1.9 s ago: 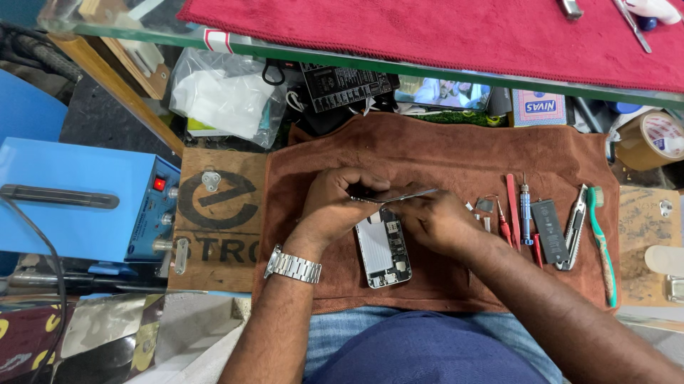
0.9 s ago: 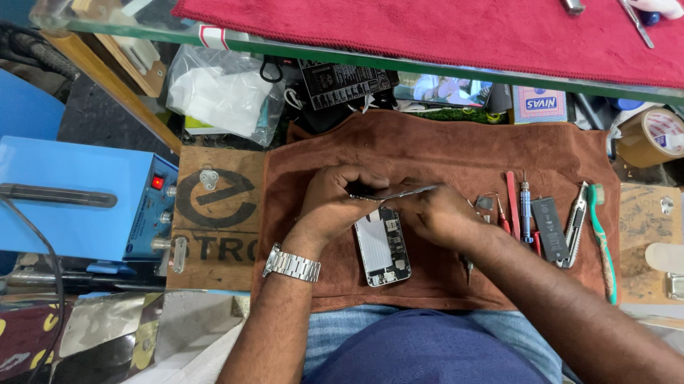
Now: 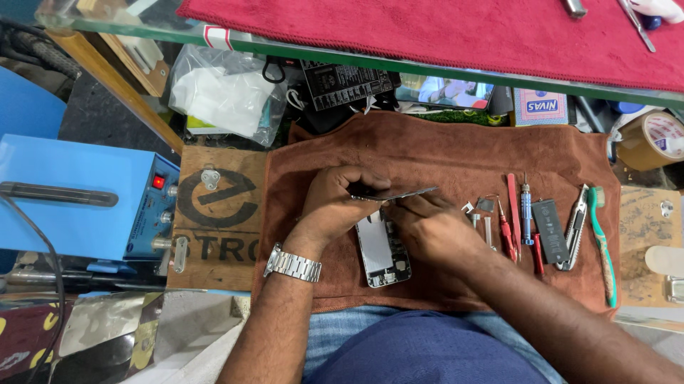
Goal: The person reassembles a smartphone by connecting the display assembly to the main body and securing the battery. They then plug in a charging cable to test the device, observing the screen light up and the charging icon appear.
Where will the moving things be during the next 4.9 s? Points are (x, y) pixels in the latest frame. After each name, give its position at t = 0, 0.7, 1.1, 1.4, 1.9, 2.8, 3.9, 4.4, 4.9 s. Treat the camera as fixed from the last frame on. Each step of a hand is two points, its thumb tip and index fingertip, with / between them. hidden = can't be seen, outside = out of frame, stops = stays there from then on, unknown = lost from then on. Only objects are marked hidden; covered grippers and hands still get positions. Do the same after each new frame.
right hand: (404, 226)/(387, 206) (390, 233)/(386, 205) (397, 235)/(388, 201) (406, 234)/(391, 206) (426, 207)/(418, 195) (398, 199)/(402, 197) (401, 207)/(396, 196) (407, 213)/(400, 205) (403, 211)/(404, 200)

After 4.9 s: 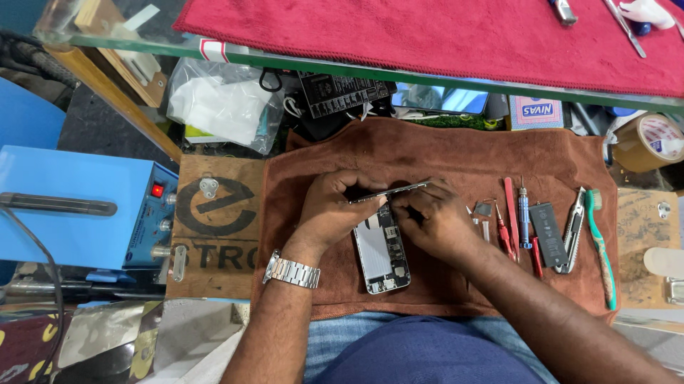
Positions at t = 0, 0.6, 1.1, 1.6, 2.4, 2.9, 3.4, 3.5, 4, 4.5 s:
black smartphone display assembly: (388, 192) (390, 196) (390, 203) (391, 205) stops
right hand: (400, 216)/(400, 205) (397, 215)/(392, 204) (406, 217)/(398, 201) (413, 226)/(400, 216) (392, 239)/(390, 222) (386, 240)/(394, 220) (392, 245)/(390, 224) (393, 250)/(389, 231) (389, 247)/(392, 218) (388, 251)/(390, 232)

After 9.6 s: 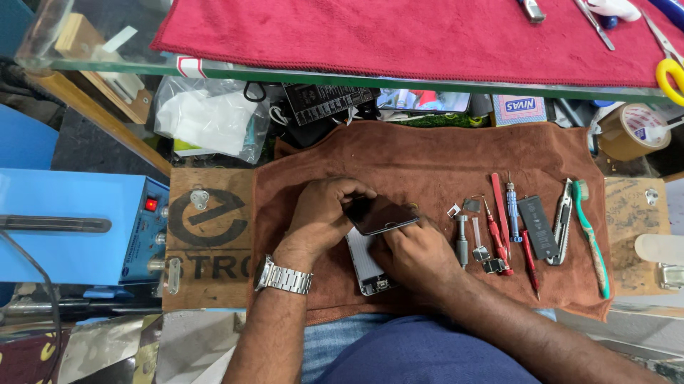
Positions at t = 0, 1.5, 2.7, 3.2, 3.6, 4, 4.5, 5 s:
black smartphone display assembly: (379, 214) (380, 217) (379, 215) (372, 198) (373, 202) (358, 207) (363, 201) (369, 202)
flat black phone battery: (539, 227) (539, 227) (539, 227) (539, 227) (539, 227) (539, 227) (539, 223) (498, 223)
right hand: (377, 246)/(378, 225) (384, 237)/(382, 223) (391, 247)/(389, 227) (421, 228)/(397, 213) (447, 210)/(432, 193) (553, 215)/(549, 208) (535, 224)/(548, 213) (505, 226)/(505, 191)

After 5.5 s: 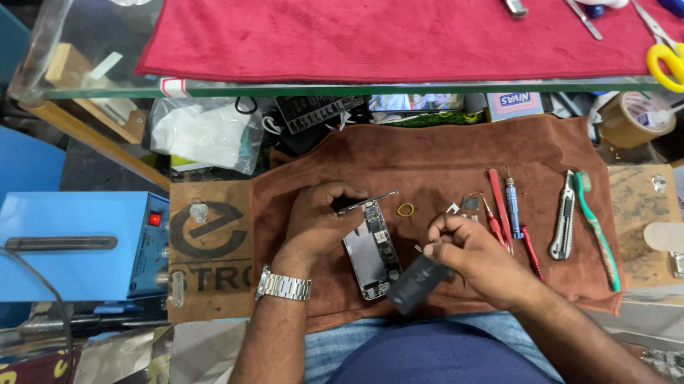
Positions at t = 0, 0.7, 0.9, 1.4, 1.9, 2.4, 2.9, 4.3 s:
flat black phone battery: (421, 278) (369, 249) (367, 254) stops
right hand: (428, 251)/(431, 245) (386, 273)/(390, 233) (380, 281)/(373, 247) (382, 285)/(376, 234) (390, 267)/(393, 256) (393, 260)/(392, 254) (391, 259)/(393, 255) (392, 262)/(386, 255)

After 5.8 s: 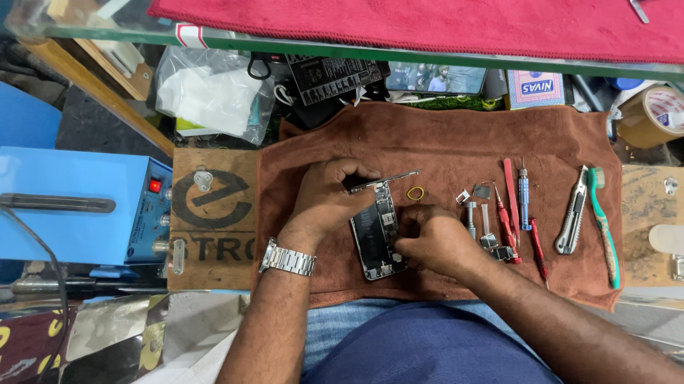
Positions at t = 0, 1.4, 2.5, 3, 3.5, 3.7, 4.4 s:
black smartphone display assembly: (383, 181) (383, 225) (200, 239) (163, 247) (123, 256) (325, 215) (490, 223)
silver smartphone main body: (376, 231) (381, 231) (198, 245) (161, 252) (120, 259) (319, 218) (480, 225)
white charging cable: hidden hidden hidden (600, 274) (499, 271) hidden hidden
left hand: (372, 190)/(372, 179) (354, 205)/(361, 180) (176, 238)/(232, 198) unknown
right hand: (398, 242)/(398, 236) (395, 287)/(381, 227) (545, 302)/(556, 284) (550, 275)/(554, 275) (474, 256)/(478, 262) (495, 275)/(488, 267) (655, 346)/(641, 339)

